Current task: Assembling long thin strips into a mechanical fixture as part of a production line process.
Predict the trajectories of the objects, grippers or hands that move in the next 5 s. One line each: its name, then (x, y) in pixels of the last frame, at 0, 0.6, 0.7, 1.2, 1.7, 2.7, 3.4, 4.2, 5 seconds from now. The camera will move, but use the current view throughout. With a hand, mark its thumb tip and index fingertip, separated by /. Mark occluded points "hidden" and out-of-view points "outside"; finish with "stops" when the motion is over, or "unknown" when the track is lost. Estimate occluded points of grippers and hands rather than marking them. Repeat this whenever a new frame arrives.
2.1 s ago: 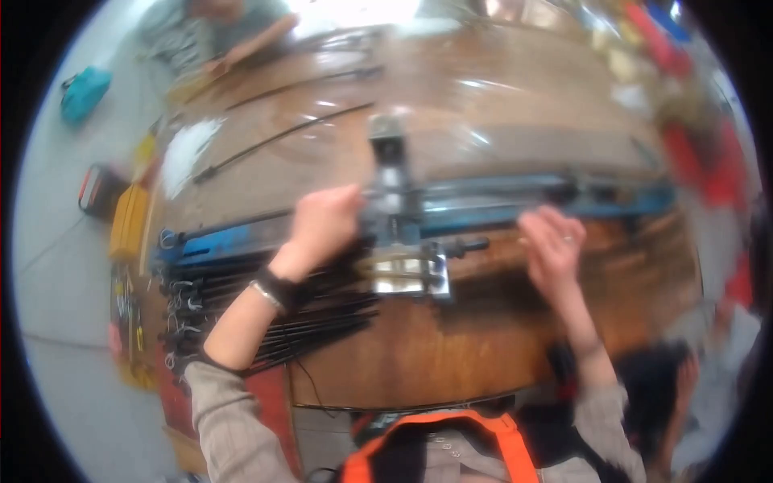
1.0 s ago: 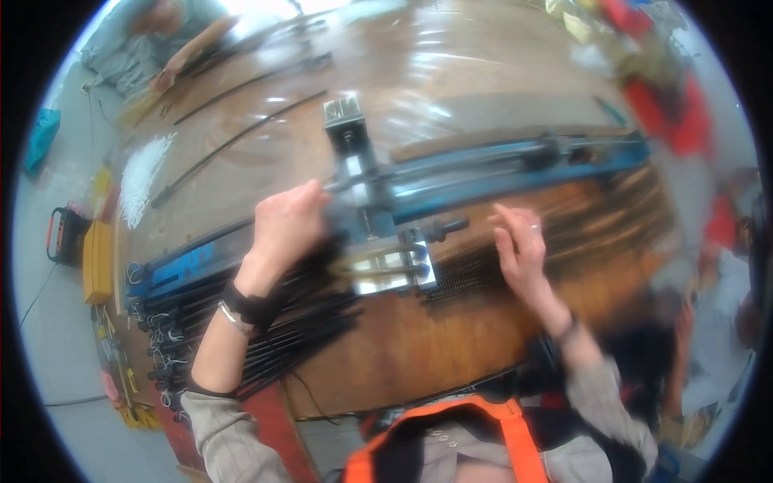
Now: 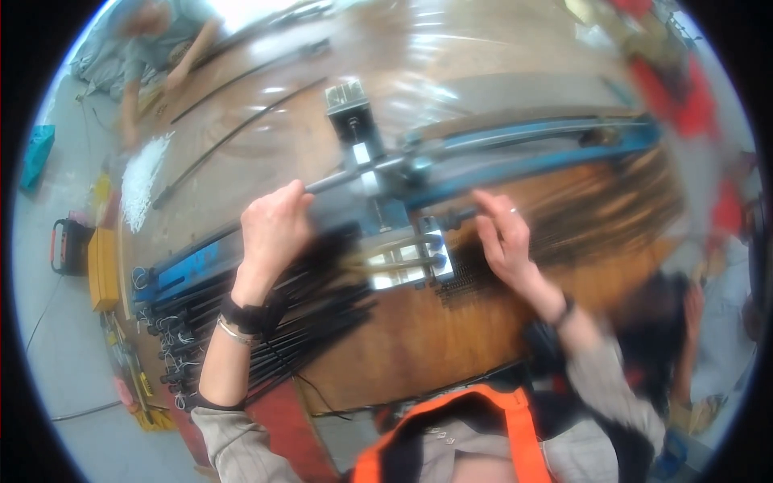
black umbrella shaft: (260, 213) (269, 209) (269, 207) (272, 208) (253, 167) (238, 183) (238, 183) hidden hidden
black umbrella shaft: hidden hidden hidden hidden hidden (306, 325) (376, 335) (475, 201) (370, 222)
long thin coil spring: hidden hidden hidden hidden hidden (544, 255) (571, 254) (624, 191) (575, 191)
left hand: (305, 194)/(294, 200) (325, 186)/(314, 194) (324, 186)/(313, 194) (325, 190)/(315, 196) (299, 169)/(298, 164) (362, 313)/(369, 302) (414, 309)/(435, 283) (500, 202)/(523, 184) (414, 212)/(449, 181)
right hand: (479, 216)/(477, 192) (491, 226)/(491, 200) (491, 226)/(491, 200) (467, 219)/(459, 199) (453, 268)/(451, 255) (442, 291)/(446, 284) (476, 288)/(490, 267) (605, 181)/(614, 166) (531, 207)/(543, 180)

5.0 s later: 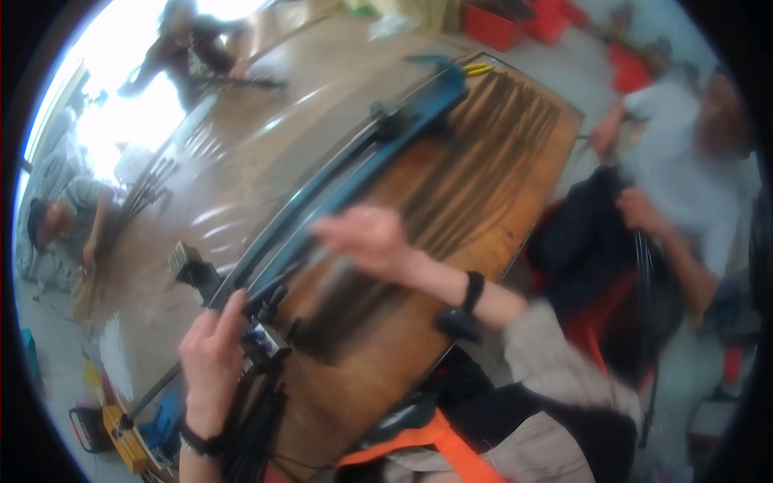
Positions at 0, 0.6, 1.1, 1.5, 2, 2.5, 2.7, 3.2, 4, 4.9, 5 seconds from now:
black umbrella shaft: (203, 350) (144, 401) (167, 420) (181, 400) (184, 367) (191, 361) (191, 353) (191, 345) (138, 308) hidden hidden
black umbrella shaft: hidden hidden hidden hidden hidden hidden hidden hidden (241, 420) (193, 378) (195, 363)
long thin coil spring: (356, 217) (199, 219) (147, 285) (239, 267) hidden hidden hidden hidden hidden hidden hidden
left hand: (233, 325)/(236, 295) (138, 403)/(130, 392) (161, 418)/(153, 409) (183, 387)/(179, 381) (212, 316)/(210, 324) (204, 322)/(203, 329) (206, 321)/(204, 328) (207, 320)/(205, 323) (270, 392)/(267, 392) (208, 361)/(205, 328) (219, 347)/(220, 314)
right hand: (324, 261)/(309, 238) (201, 294)/(198, 289) (198, 323)/(200, 319) (319, 180)/(316, 182) (349, 157)/(348, 154) (321, 259)/(304, 249) (317, 284)/(300, 271) (314, 304)/(305, 288) (320, 329)/(321, 324) (356, 217)/(352, 184) (361, 213)/(357, 179)

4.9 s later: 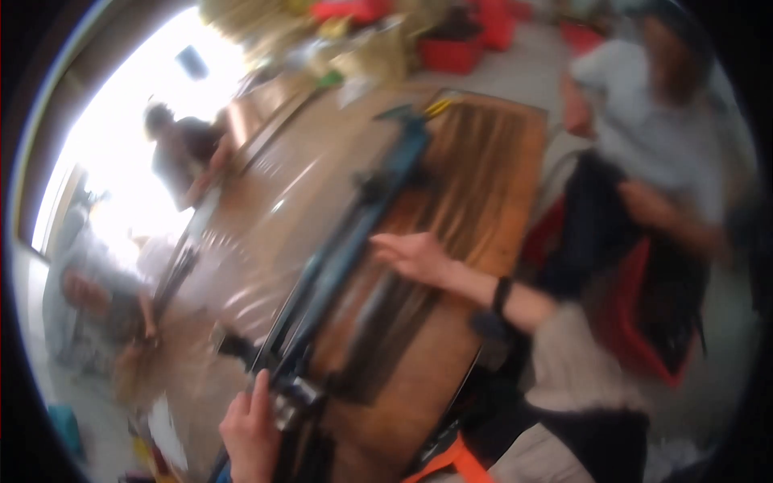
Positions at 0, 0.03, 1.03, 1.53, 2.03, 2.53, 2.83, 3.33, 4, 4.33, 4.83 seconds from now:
black umbrella shaft: (251, 417) (253, 404) (261, 418) (261, 444) (219, 447) (228, 475) (228, 457) (235, 438) (236, 415) (243, 418) (246, 410)
long thin coil spring: (393, 248) (394, 238) (379, 267) (354, 287) (332, 291) (179, 325) (210, 329) (292, 316) hidden hidden hidden
left hand: (265, 403)/(262, 375) (275, 391)/(275, 362) (288, 380)/(285, 350) (285, 415)/(277, 387) (215, 436)/(206, 429) (222, 470)/(214, 463) (227, 465)/(219, 457) (241, 427)/(237, 419) (260, 373)/(260, 374) (264, 378)/(266, 384) (264, 378)/(264, 384)
right hand: (384, 272)/(375, 244) (387, 268)/(379, 239) (368, 290)/(356, 275) (346, 326)/(335, 317) (340, 302)/(336, 297) (246, 357)/(239, 354) (251, 364)/(249, 358) (352, 237)/(349, 239) (374, 214)/(373, 214) (357, 279)/(337, 272) (355, 346)/(339, 342)

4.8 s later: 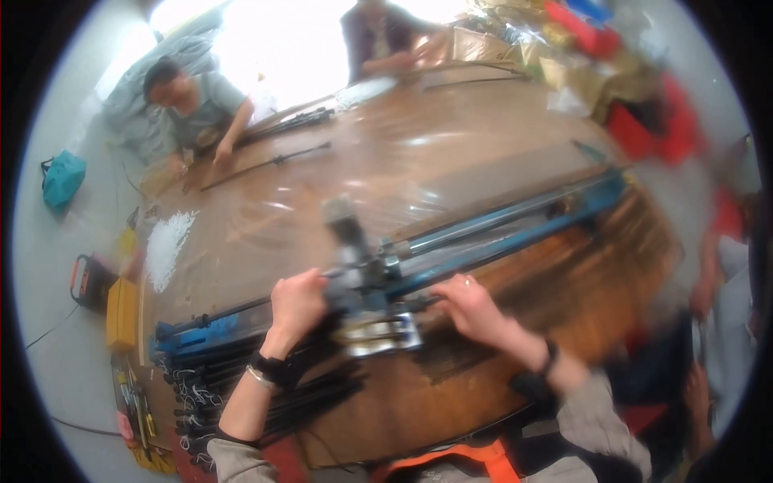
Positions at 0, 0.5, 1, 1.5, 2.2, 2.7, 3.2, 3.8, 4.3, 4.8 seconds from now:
black umbrella shaft: (275, 299) (256, 262) (227, 210) hidden hidden hidden hidden hidden hidden hidden
black umbrella shaft: hidden hidden (275, 398) (314, 401) (320, 433) (417, 323) (473, 303) (387, 310) (306, 364) (198, 350)
long thin coil spring: hidden hidden hidden (524, 302) (530, 304) (555, 239) (577, 246) (572, 262) (528, 271) (369, 170)
left hand: (323, 280)/(317, 285) (288, 266)/(285, 261) (314, 375)/(309, 371) (363, 384)/(360, 380) (396, 393)/(390, 389) (410, 301)/(445, 263) (449, 286)/(482, 250) (401, 303)/(433, 277) (323, 324)/(346, 293) (207, 337)/(200, 309)
right hand: (445, 308)/(438, 294) (436, 345)/(431, 327) (441, 335)/(439, 327) (437, 339)/(436, 333) (438, 369)/(430, 359) (536, 247)/(542, 229) (558, 251)/(563, 233) (504, 280)/(508, 261) (466, 281)/(466, 264) (347, 250)/(344, 243)

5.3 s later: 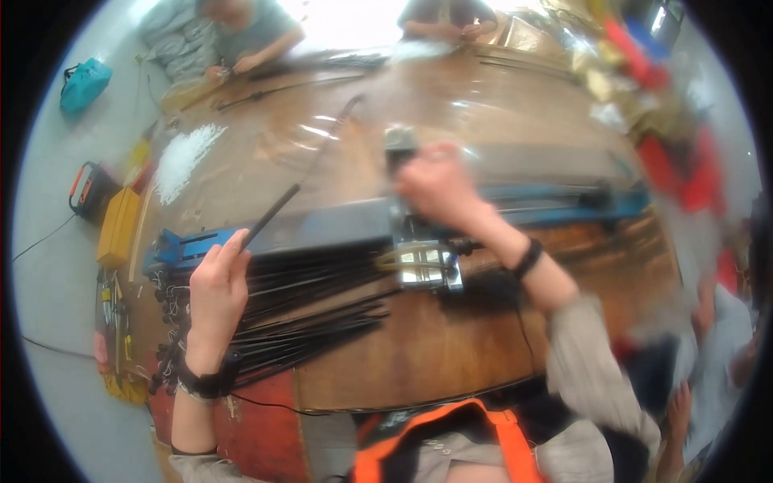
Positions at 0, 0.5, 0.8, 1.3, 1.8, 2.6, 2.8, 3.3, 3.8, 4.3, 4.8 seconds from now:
black umbrella shaft: (232, 260) (284, 215) (287, 218) (328, 207) (332, 217) (290, 154) (290, 154) hidden hidden hidden hidden
black umbrella shaft: hidden hidden hidden hidden hidden hidden (290, 317) (297, 318) (341, 339) (369, 344) (462, 229)
long thin coil spring: hidden hidden hidden hidden hidden hidden hidden (546, 276) (544, 285) (549, 289) (603, 243)
left hand: (242, 253)/(242, 227) (373, 201)/(365, 199) (378, 206)/(364, 209) (367, 201)/(358, 206) (363, 200)/(358, 203) (356, 305)/(362, 290) (372, 299)/(380, 282) (363, 297)/(374, 279) (355, 342)/(375, 316) (379, 337)/(402, 315) (469, 239)/(492, 224)
right hand: (409, 186)/(412, 189) (564, 188)/(567, 188) (565, 189)/(568, 188) (502, 254)/(502, 236) (468, 253)/(467, 236) (447, 295)/(450, 286) (452, 302)/(454, 296) (456, 295)/(456, 293) (448, 307)/(453, 300) (463, 320)/(472, 296) (571, 233)/(588, 214)

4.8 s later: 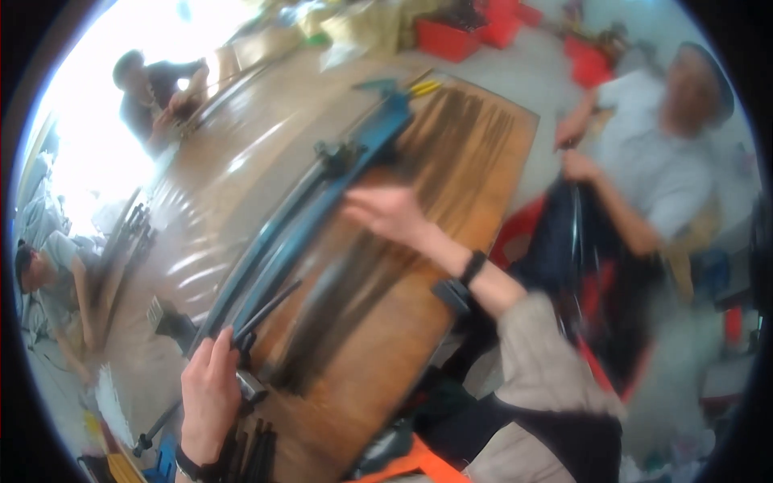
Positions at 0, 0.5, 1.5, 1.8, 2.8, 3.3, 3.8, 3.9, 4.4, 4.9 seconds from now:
black umbrella shaft: (211, 365) (212, 362) (120, 449) hidden outside outside (174, 437) (169, 422) (172, 409) (172, 414)
long thin coil spring: (374, 205) (356, 213) (241, 288) (109, 305) (106, 365) (114, 369) (221, 300) hidden hidden hidden
left hand: (228, 360)/(230, 335) (237, 360)/(237, 333) (127, 456)/(118, 445) unknown
right hand: (331, 234)/(327, 201) (322, 234)/(319, 213) (246, 292)/(239, 286) (158, 353)/(163, 354) (168, 362)/(163, 357) (179, 376)/(177, 372) (293, 202)/(290, 203) (306, 190)/(303, 191) (304, 192)/(306, 191) (285, 254)/(268, 246)

